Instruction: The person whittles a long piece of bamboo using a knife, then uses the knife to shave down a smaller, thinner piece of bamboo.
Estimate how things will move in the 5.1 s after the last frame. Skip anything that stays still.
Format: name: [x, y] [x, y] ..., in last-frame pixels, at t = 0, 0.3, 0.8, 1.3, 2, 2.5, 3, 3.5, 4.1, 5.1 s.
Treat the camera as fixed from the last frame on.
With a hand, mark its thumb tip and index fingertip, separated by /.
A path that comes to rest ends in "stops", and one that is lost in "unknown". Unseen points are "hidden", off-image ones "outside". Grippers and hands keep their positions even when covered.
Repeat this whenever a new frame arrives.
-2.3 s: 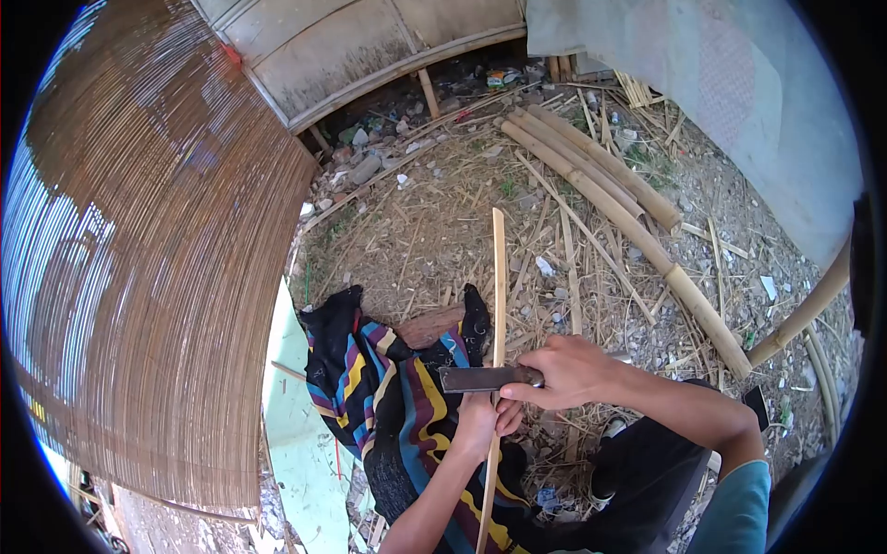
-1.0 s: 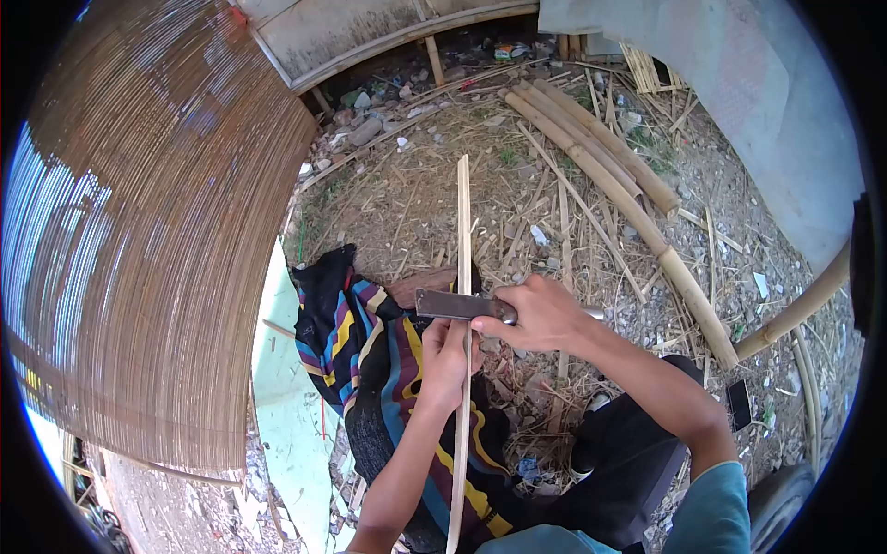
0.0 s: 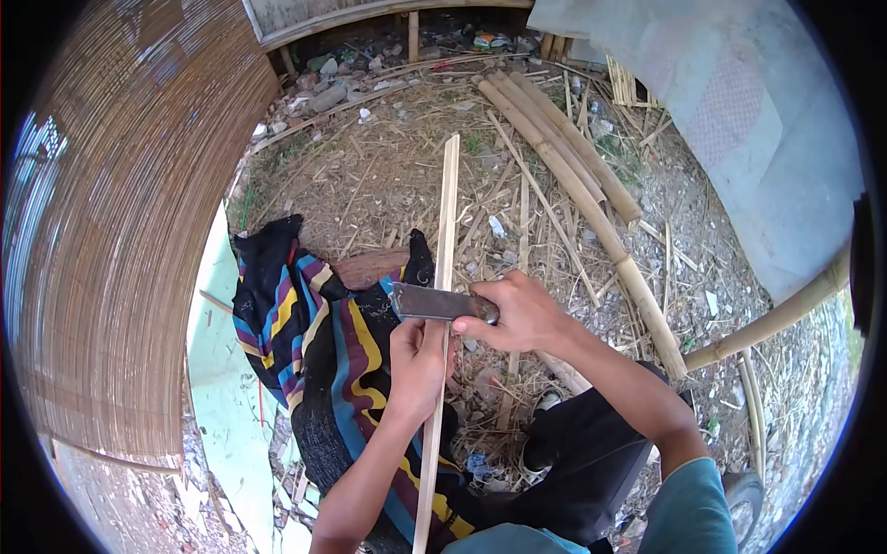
long flat bamboo strip: [441, 337] [457, 335] [449, 320] [447, 329] [457, 340] [460, 315] [441, 333] [443, 344] [434, 349] [497, 361]
broad-bladed knife: [464, 306] [497, 237] [563, 185] [487, 277] [502, 248] [585, 193] [486, 295] [465, 333] [461, 335] [561, 146]
left hand: [437, 306]/[449, 327] [459, 308]/[473, 325] [440, 304]/[470, 309] [466, 310]/[471, 311] [476, 330]/[464, 332] [480, 325]/[465, 318] [446, 314]/[471, 317] [453, 341]/[459, 327] [440, 347]/[451, 332] [509, 368]/[494, 383]
right hand: [454, 326]/[483, 306] [478, 247]/[507, 246] [561, 159]/[558, 211] [481, 292]/[495, 282] [485, 260]/[515, 255] [582, 180]/[580, 226] [474, 304]/[495, 301] [454, 353]/[484, 329] [447, 357]/[484, 330] [555, 129]/[579, 155]

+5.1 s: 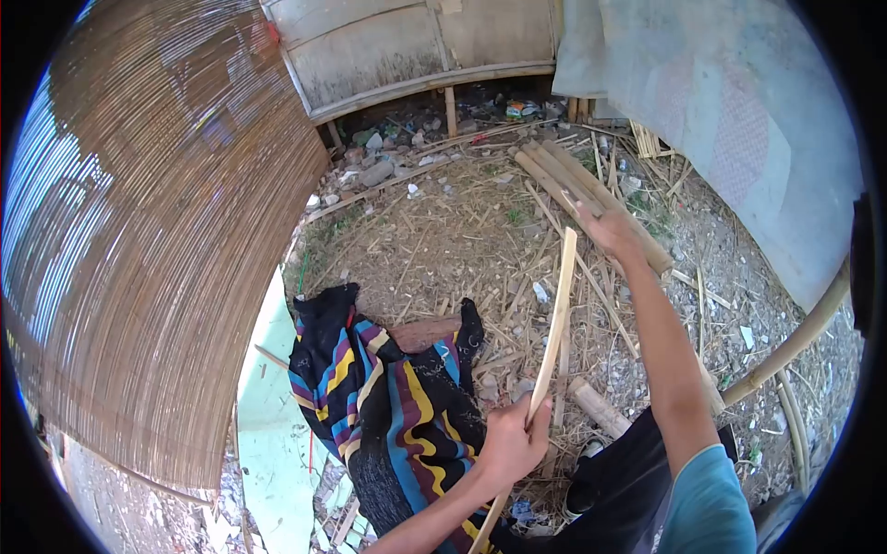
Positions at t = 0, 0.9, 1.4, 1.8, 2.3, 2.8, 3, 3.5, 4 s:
long flat bamboo strip: [539, 395] [455, 383] [467, 394] [470, 409] [474, 413] [480, 409] [480, 404] [523, 396] [496, 378]
broad-bladed knife: [588, 215] [518, 311] [520, 333] [501, 394] [502, 395] [509, 390] [508, 388] [594, 190] [610, 247]
left hand: [549, 399]/[537, 413] [483, 382]/[478, 376] [449, 355]/[475, 368] [458, 361]/[475, 375] [461, 370]/[471, 377] [472, 361]/[488, 368] [473, 359]/[487, 369] [508, 388]/[523, 393] [482, 367]/[501, 373]
right hand: [581, 201]/[604, 220] [513, 309]/[533, 329] [512, 342]/[528, 346] [496, 414]/[524, 392] [494, 415]/[520, 395] [504, 409]/[530, 392] [501, 404]/[529, 388] [590, 180]/[608, 206] [594, 235]/[614, 260]

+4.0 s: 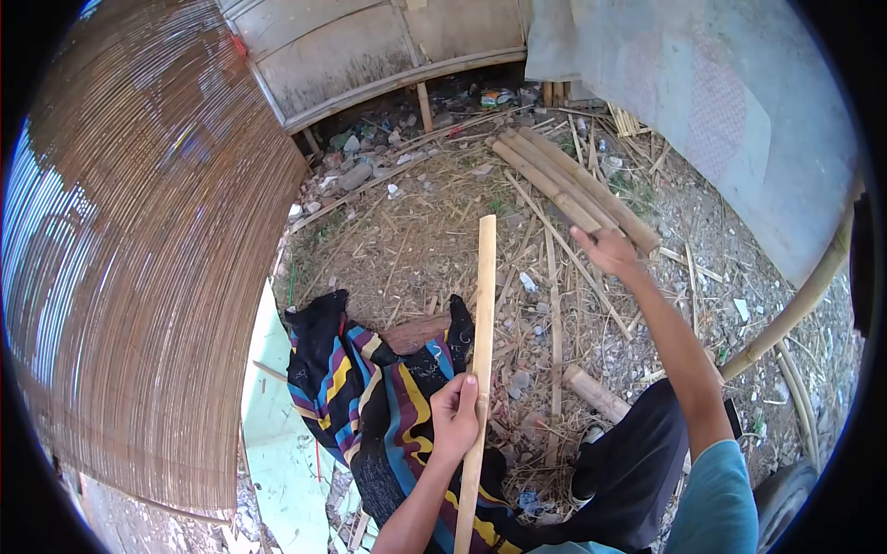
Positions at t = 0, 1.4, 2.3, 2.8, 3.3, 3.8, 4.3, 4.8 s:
long flat bamboo strip: [481, 381] [473, 404] [489, 397] [499, 397] [516, 386] [508, 386] [497, 389] [452, 371]
broad-bladed knife: [589, 237] [506, 416] [525, 340] [532, 370] [556, 316] [542, 335] [577, 284] [556, 307]
left hand: [466, 372]/[486, 376] [481, 426]/[487, 421] [496, 414]/[497, 400] [507, 408]/[510, 396] [524, 407]/[515, 381] [519, 409]/[510, 381] [506, 420]/[491, 388] [465, 361]/[459, 345]
right hand: [572, 227]/[595, 249] [505, 437]/[516, 399] [524, 365]/[542, 338] [532, 393]/[551, 359] [554, 329]/[570, 319] [541, 356]/[556, 340] [572, 282]/[584, 291] [549, 313]/[552, 311]

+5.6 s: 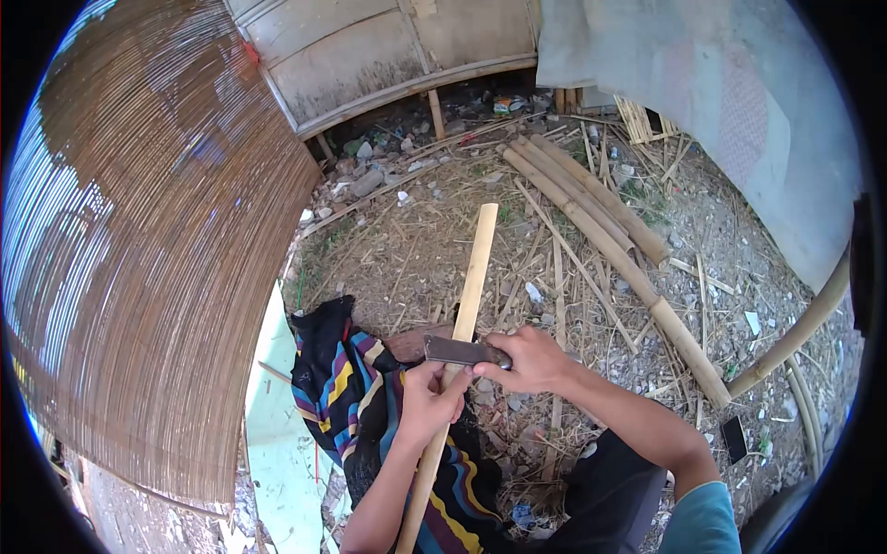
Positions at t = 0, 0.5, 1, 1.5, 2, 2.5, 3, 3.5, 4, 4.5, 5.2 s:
long flat bamboo strip: [453, 371] [459, 379] [456, 377] [439, 368] [436, 372] [428, 367] [447, 364] [481, 379] [477, 363] [470, 367] [481, 375]
broad-bladed knife: [484, 355] [488, 360] [523, 240] [526, 286] [480, 261] [545, 283] [502, 363] [545, 257] [583, 259] [549, 287] [515, 352]
left hand: [470, 365]/[468, 373] [472, 377]/[468, 371] [467, 382]/[458, 363] [448, 372]/[451, 356] [452, 377]/[453, 364] [440, 368]/[444, 357] [459, 376]/[463, 366] [493, 394]/[496, 377] [481, 370]/[487, 354] [464, 358]/[476, 348] [479, 369]/[485, 362]
right hand: [475, 370]/[496, 351] [480, 376]/[501, 355] [510, 241]/[530, 252] [518, 269]/[527, 306] [470, 266]/[500, 280] [538, 284]/[550, 310] [487, 371]/[512, 361] [536, 256]/[550, 280] [577, 253]/[592, 269] [541, 291]/[554, 292] [509, 365]/[524, 346]

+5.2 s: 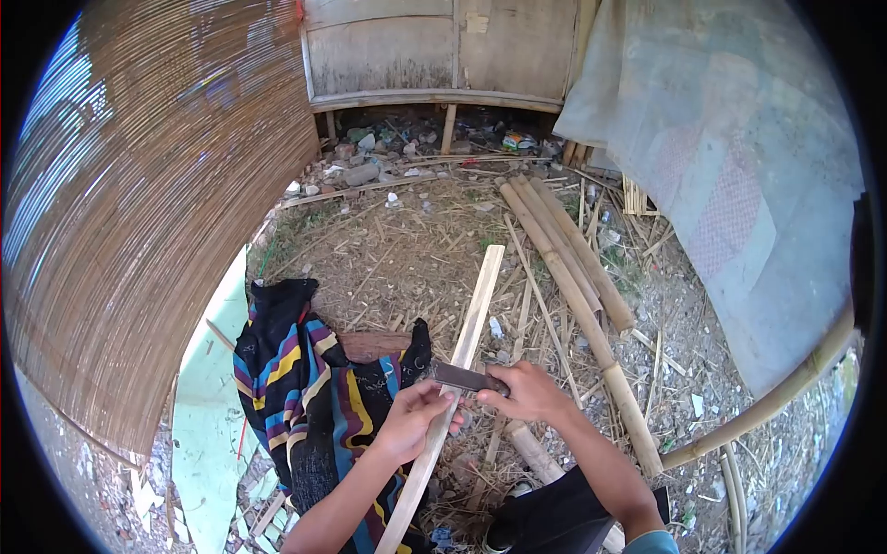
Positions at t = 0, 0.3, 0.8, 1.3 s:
long flat bamboo strip: [449, 397] [437, 404] [436, 404] [433, 413]
broad-bladed knife: [485, 382] [476, 391] [470, 394] [469, 397]
left hand: [450, 391]/[455, 385] [441, 390]/[450, 389] [435, 383]/[440, 405] [434, 389]/[436, 410]
right hand: [478, 394]/[494, 379] [468, 406]/[486, 392] [460, 404]/[473, 392] [456, 411]/[475, 395]

